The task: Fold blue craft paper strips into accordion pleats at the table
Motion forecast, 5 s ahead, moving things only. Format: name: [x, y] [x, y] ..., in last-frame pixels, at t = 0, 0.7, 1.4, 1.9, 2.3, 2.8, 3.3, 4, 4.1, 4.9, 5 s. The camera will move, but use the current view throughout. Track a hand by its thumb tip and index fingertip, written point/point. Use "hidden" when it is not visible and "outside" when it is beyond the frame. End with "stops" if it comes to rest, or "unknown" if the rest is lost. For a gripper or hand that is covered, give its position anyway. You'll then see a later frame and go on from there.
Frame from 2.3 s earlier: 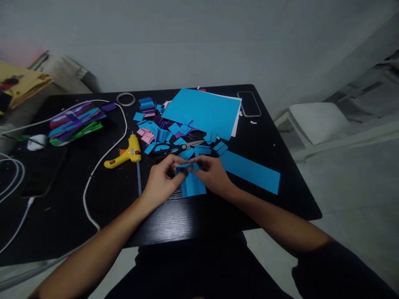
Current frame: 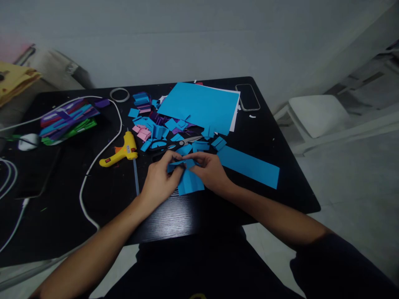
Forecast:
right hand: [183, 165]/[181, 160] [184, 166]/[181, 160] [185, 163]/[183, 157] [191, 159]/[184, 157] [193, 158]/[187, 159] [186, 163]/[189, 153] [186, 162]/[185, 160] [186, 163]/[185, 160] [186, 163]/[185, 160] [186, 163]/[186, 163] [187, 164]/[186, 164]

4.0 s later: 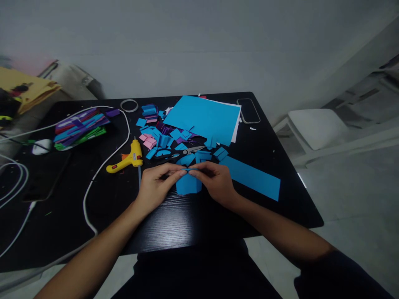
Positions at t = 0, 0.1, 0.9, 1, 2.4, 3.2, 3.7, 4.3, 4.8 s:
creased blue paper piece: [188, 183] [189, 183] [189, 184] [189, 185] [189, 179] [190, 180] [190, 183] [187, 178] [186, 172]
right hand: [189, 172]/[188, 169] [189, 172]/[188, 169] [190, 172]/[189, 172] [190, 173]/[189, 173] [192, 170]/[191, 172] [191, 169]/[190, 170] [188, 171]/[190, 171] [191, 167]/[193, 171] [192, 163]/[194, 166]

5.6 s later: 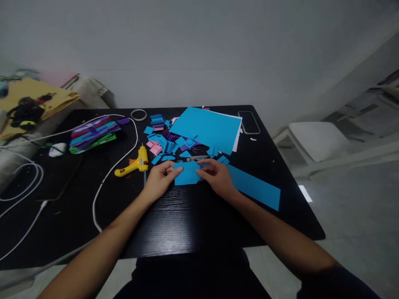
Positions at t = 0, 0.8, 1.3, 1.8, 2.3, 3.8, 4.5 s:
right hand: [195, 171]/[196, 165] [196, 171]/[200, 170] [197, 171]/[198, 171] [194, 174]/[200, 168] [193, 173]/[192, 175] [197, 167]/[198, 172] [195, 171]/[195, 173]

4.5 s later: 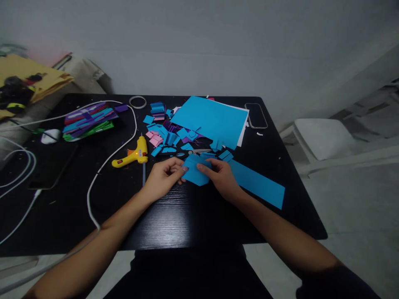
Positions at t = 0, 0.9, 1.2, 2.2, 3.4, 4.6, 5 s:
creased blue paper piece: [195, 169] [197, 174] [197, 175] [193, 168] [188, 170] [189, 158] [189, 157]
left hand: [189, 169]/[187, 169] [190, 171]/[189, 172] [191, 171]/[190, 173] [186, 164]/[182, 168] [185, 165]/[178, 171] [187, 172]/[185, 162] [186, 166]/[182, 167]

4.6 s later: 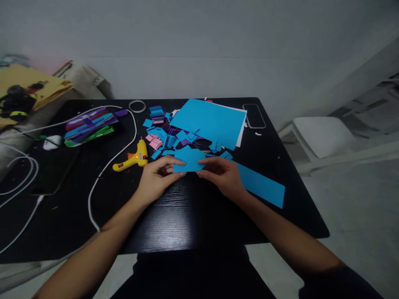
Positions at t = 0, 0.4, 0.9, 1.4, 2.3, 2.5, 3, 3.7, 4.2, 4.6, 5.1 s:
creased blue paper piece: [189, 160] [189, 159] [190, 158] [191, 174] [194, 179] [193, 178] [192, 180] [193, 181] [193, 182] [192, 171] [190, 170]
left hand: [187, 173]/[184, 164] [185, 168]/[181, 170] [185, 164]/[176, 163] [192, 178]/[189, 159] [189, 175]/[189, 172] [188, 173]/[188, 172] [189, 174]/[189, 174] [190, 174]/[190, 176] [191, 175]/[190, 177] [185, 167]/[183, 171] [190, 173]/[184, 173]
right hand: [197, 174]/[198, 164] [197, 170]/[199, 168] [198, 167]/[207, 162] [198, 169]/[202, 160] [193, 175]/[192, 173] [194, 171]/[194, 171] [194, 172]/[194, 172] [195, 170]/[195, 171] [195, 171]/[195, 174] [191, 179]/[193, 174] [194, 174]/[193, 166]

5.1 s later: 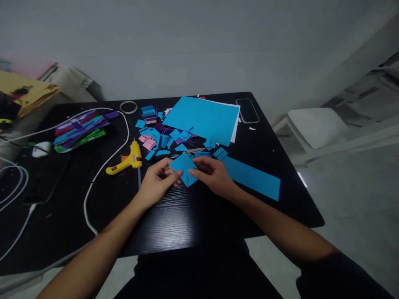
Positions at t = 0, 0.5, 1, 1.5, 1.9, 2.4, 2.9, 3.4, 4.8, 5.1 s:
creased blue paper piece: [185, 169] [181, 166] [184, 168] [185, 168] [184, 168] [183, 169] [184, 171] [186, 169] [185, 161] [186, 160]
left hand: [185, 172]/[179, 172] [180, 167]/[172, 154] [183, 169]/[180, 162] [179, 168]/[182, 167] [178, 172]/[182, 170] [182, 171]/[176, 165] [184, 170]/[181, 166] [179, 166]/[176, 175] [181, 170]/[173, 171] [180, 167]/[166, 160]
right hand: [188, 173]/[188, 165] [190, 169]/[189, 156] [192, 166]/[196, 162] [192, 167]/[192, 167] [189, 170]/[193, 166] [189, 170]/[191, 163] [189, 169]/[190, 169] [191, 166]/[191, 168] [191, 167]/[192, 166] [193, 165]/[204, 157]

